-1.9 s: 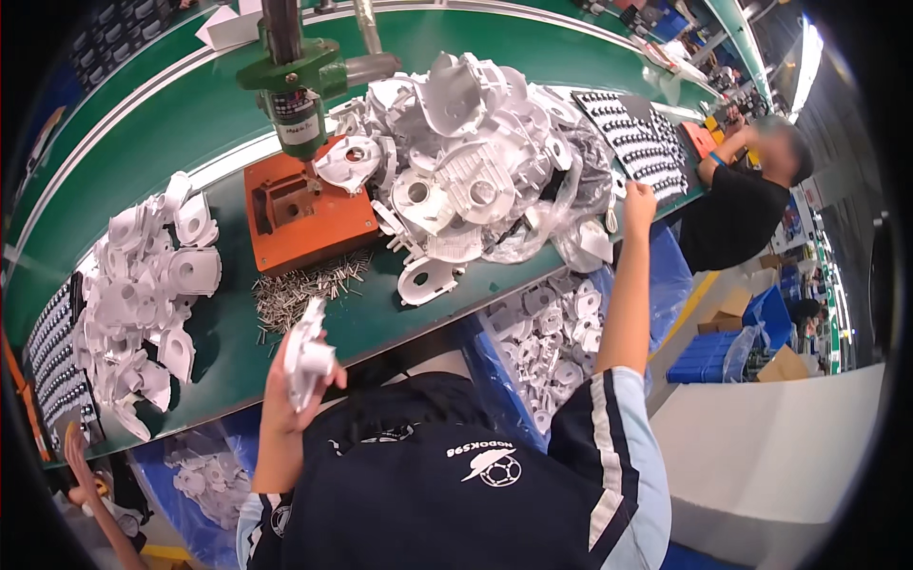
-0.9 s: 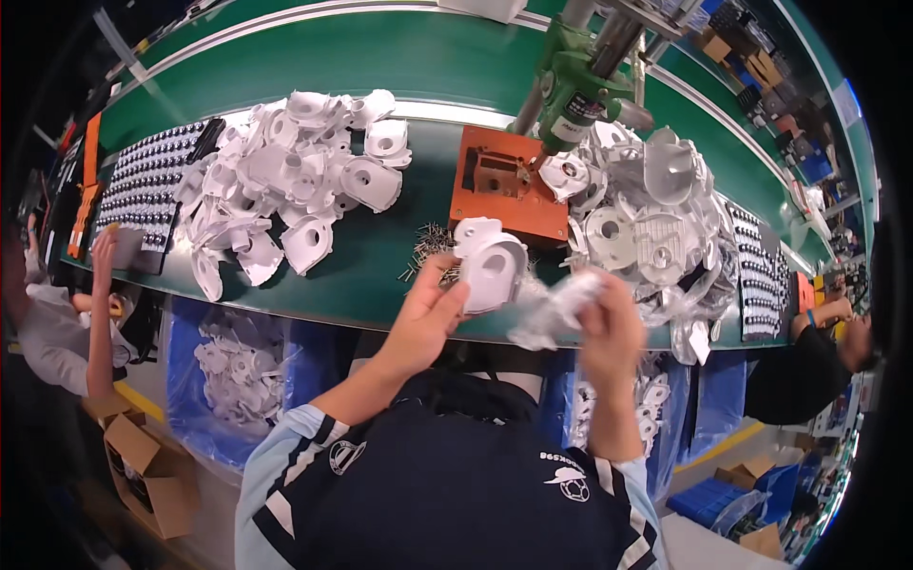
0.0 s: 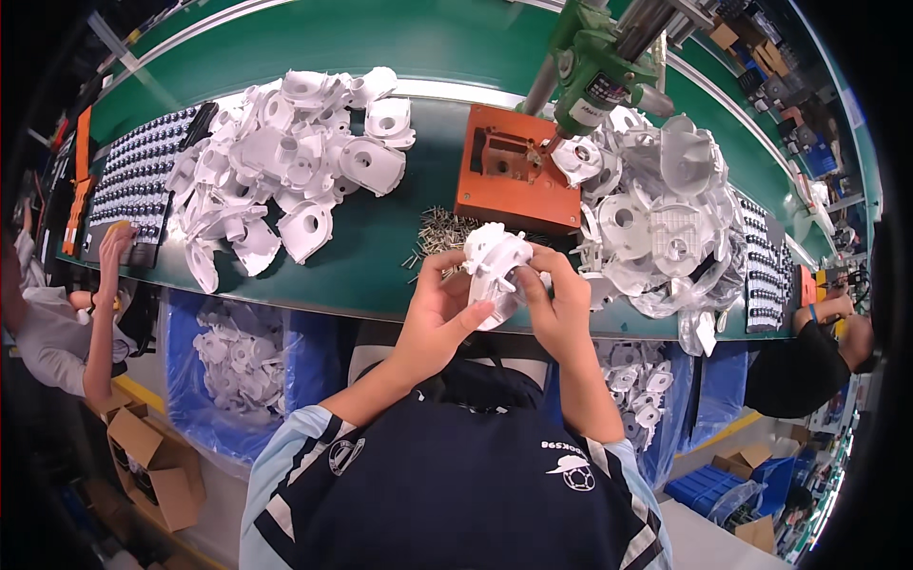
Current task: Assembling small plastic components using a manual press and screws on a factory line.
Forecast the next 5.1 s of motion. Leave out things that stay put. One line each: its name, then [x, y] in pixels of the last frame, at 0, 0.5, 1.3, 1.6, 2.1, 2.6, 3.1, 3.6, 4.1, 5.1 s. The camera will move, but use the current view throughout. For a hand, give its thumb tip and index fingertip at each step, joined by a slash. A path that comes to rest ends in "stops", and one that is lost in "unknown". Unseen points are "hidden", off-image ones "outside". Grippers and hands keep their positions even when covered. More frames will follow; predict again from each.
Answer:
white plastic housing with socket: [488, 271] [481, 274] [397, 262] [405, 270] [420, 278] [510, 171] [527, 155] [515, 159] [511, 158] [524, 158]
white plastic cover plate: [505, 268] [495, 280] [405, 271] [413, 280] [426, 289] [522, 184] [540, 167] [528, 174] [522, 172] [537, 174]
white plastic plate with hole: [578, 158] [578, 158] [591, 152] [611, 152] [733, 158] hidden hidden hidden hidden hidden
left hand: [480, 296]/[468, 254] [461, 274]/[475, 260] [397, 283]/[372, 234] [405, 289]/[383, 240] [416, 300]/[398, 251] [471, 193]/[485, 177] [505, 167]/[511, 157] [510, 195]/[505, 167] [499, 191]/[492, 169] [516, 192]/[515, 168]
right hand: [518, 270]/[528, 266] [507, 277]/[516, 274] [590, 186]/[595, 183] [595, 181]/[604, 175] [732, 204]/[732, 187] [646, 263]/[650, 246] [512, 278]/[517, 274] [524, 309]/[526, 304] [632, 355]/[626, 362] [632, 251]/[634, 237]

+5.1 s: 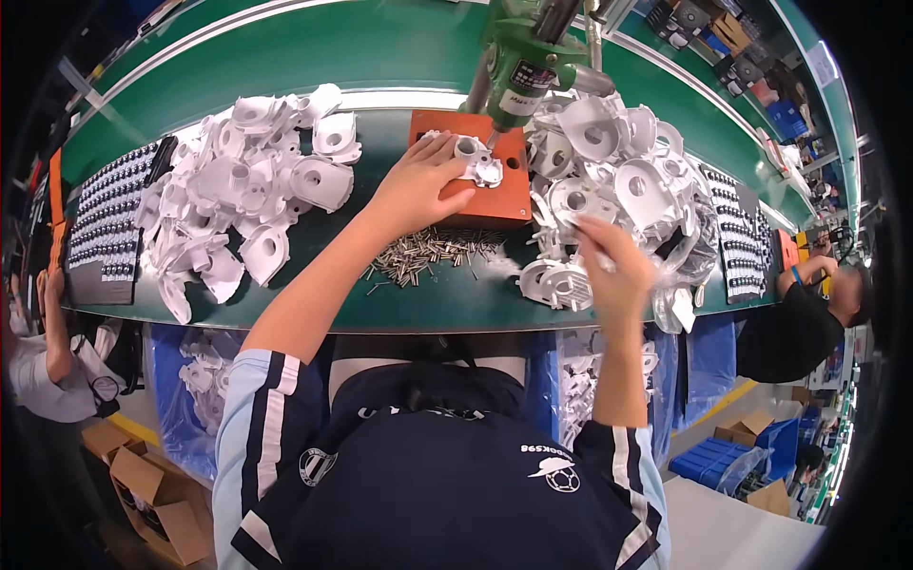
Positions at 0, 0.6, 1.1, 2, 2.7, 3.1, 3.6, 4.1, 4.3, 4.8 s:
metal press lever: [593, 36] [593, 36] [593, 36] [593, 36] [593, 36] [593, 36] [604, 45] [633, 142] [620, 179] [647, 17]
small black cap: [573, 218] [489, 153] [484, 158] [484, 158] [484, 158] [484, 158] [484, 158] [484, 158] [484, 158] [487, 150]
left hand: [466, 192]/[462, 168] [469, 189]/[468, 163] [469, 188]/[468, 163] [469, 189]/[467, 163] [472, 190]/[467, 166] [470, 191]/[468, 164] [475, 222]/[467, 172] [474, 222]/[469, 170] [477, 212]/[460, 148] [467, 166]/[475, 130]
right hand: [590, 237]/[589, 222] [497, 159]/[500, 159] [495, 192]/[499, 183] [511, 158]/[511, 163] [498, 152]/[506, 151] [499, 159]/[518, 161] outside [625, 310]/[651, 300] [579, 335]/[608, 328] outside

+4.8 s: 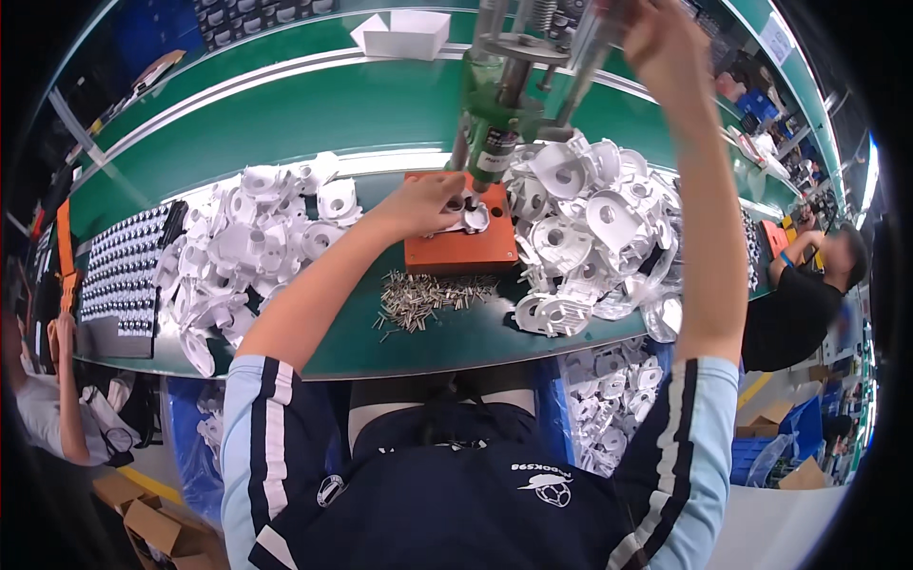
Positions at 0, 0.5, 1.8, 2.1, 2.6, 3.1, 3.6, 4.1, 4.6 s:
white plastic housing with socket: [462, 211] [382, 144] [424, 105] stops
white plastic cover plate: [476, 218] [366, 164] hidden hidden hidden hidden hidden hidden hidden
metal press lever: [588, 64] [551, 89] stops
white plastic housing with socket: [320, 239] [320, 239] [333, 241] [328, 237] [362, 312] [443, 308] [459, 314] [465, 296] [449, 218]
white plastic cover plate: hidden hidden hidden hidden [696, 205] [520, 316] [472, 310] [479, 298] [463, 220]
left hand: [457, 219]/[460, 185] [382, 151]/[375, 122] [324, 239]/[310, 224] [314, 242]/[315, 223] [312, 301]/[338, 289] [422, 300]/[432, 288] [437, 316]/[442, 297] [465, 316]/[436, 288] [426, 249]/[430, 228]
right hand: outside [688, 183]/[683, 163] [680, 208]/[679, 202] [686, 206]/[686, 200] [703, 213]/[708, 209] [565, 313]/[556, 295] [498, 303]/[462, 271] [498, 291]/[481, 259] [471, 316]/[473, 299]

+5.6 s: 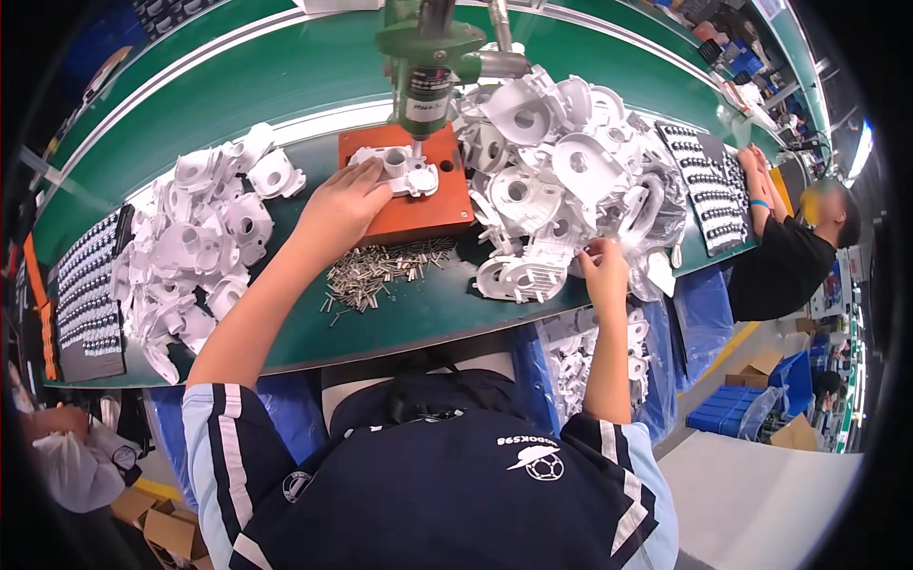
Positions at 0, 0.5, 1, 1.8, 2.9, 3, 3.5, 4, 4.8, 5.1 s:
white plastic housing with socket: [395, 168] [370, 174] [353, 185] [356, 187] [343, 188] [340, 189] [339, 189] [338, 189] [341, 177] [353, 175]
small black cap: [588, 252] [607, 241] [423, 163] stops
small metal screw: hidden hidden hidden hidden [440, 164] [438, 163] [431, 159] [425, 162] [417, 165] [417, 165]
left hand: [371, 197]/[374, 186] [408, 239]/[390, 184] stops
right hand: [585, 253]/[594, 243] [605, 240]/[606, 231] [431, 155]/[438, 150] [419, 272]/[424, 258] [451, 164]/[446, 158] [447, 160]/[443, 153] [433, 155]/[444, 134] [428, 162]/[438, 154] outside outside

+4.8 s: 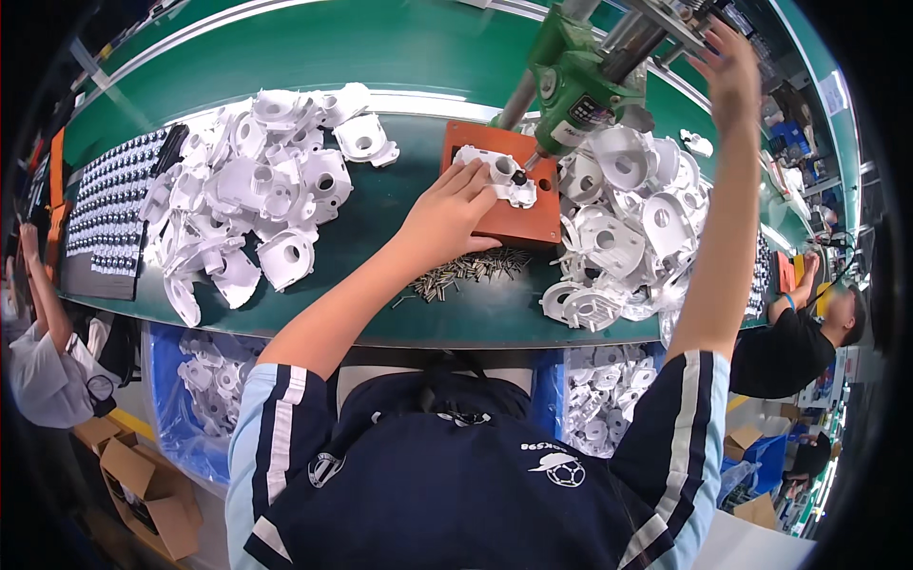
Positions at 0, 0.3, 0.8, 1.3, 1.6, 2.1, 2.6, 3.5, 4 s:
metal press lever: [642, 77] [638, 73] [650, 207] [648, 80] [641, 74] stops
white plastic housing with socket: [501, 172] [517, 176] [532, 172] [556, 185] [536, 139] [523, 50] stops
white plastic cover plate: [519, 192] [516, 192] [516, 193] [506, 174] [446, 146] hidden hidden hidden hidden
white plastic housing with socket: [364, 140] [364, 140] [364, 140] [364, 140] [364, 140] [364, 140] [356, 158] [437, 288] [451, 296]
white plastic cover plate: [666, 224] [666, 224] [666, 224] [666, 224] [666, 224] [670, 223] [653, 240] [457, 286] [461, 298]
small black cap: [519, 177] [519, 177] [519, 177] [511, 155] [469, 105] hidden hidden hidden hidden
left hand: [491, 240]/[488, 193] [488, 240]/[488, 188] [493, 232]/[483, 163] [489, 172]/[493, 131] [459, 129]/[464, 96] [405, 89]/[404, 62] [335, 163]/[342, 152] [426, 245]/[399, 219] [446, 257]/[433, 229]
right hand: [719, 33]/[707, 23] outside [611, 359]/[637, 350] [682, 3]/[658, 5] [686, 197]/[695, 175] [678, 222]/[685, 220] [645, 256]/[655, 226] [442, 329]/[473, 249] [445, 345]/[472, 258]

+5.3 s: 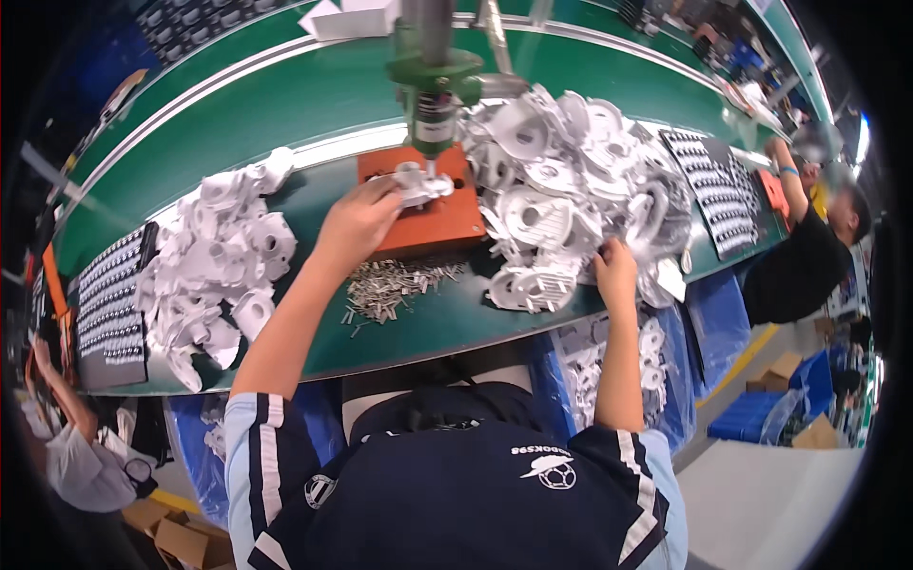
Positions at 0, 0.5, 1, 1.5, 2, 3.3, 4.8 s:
small black cap: hidden [526, 233] [436, 178] stops
left hand: [393, 209]/[394, 198] [411, 219]/[400, 208] [424, 249]/[403, 194] stops
right hand: [596, 255]/[606, 249] [544, 246]/[544, 230] [435, 176]/[445, 175] [437, 183]/[440, 182] [441, 180]/[444, 177] [440, 277]/[441, 263] [434, 274]/[436, 268]

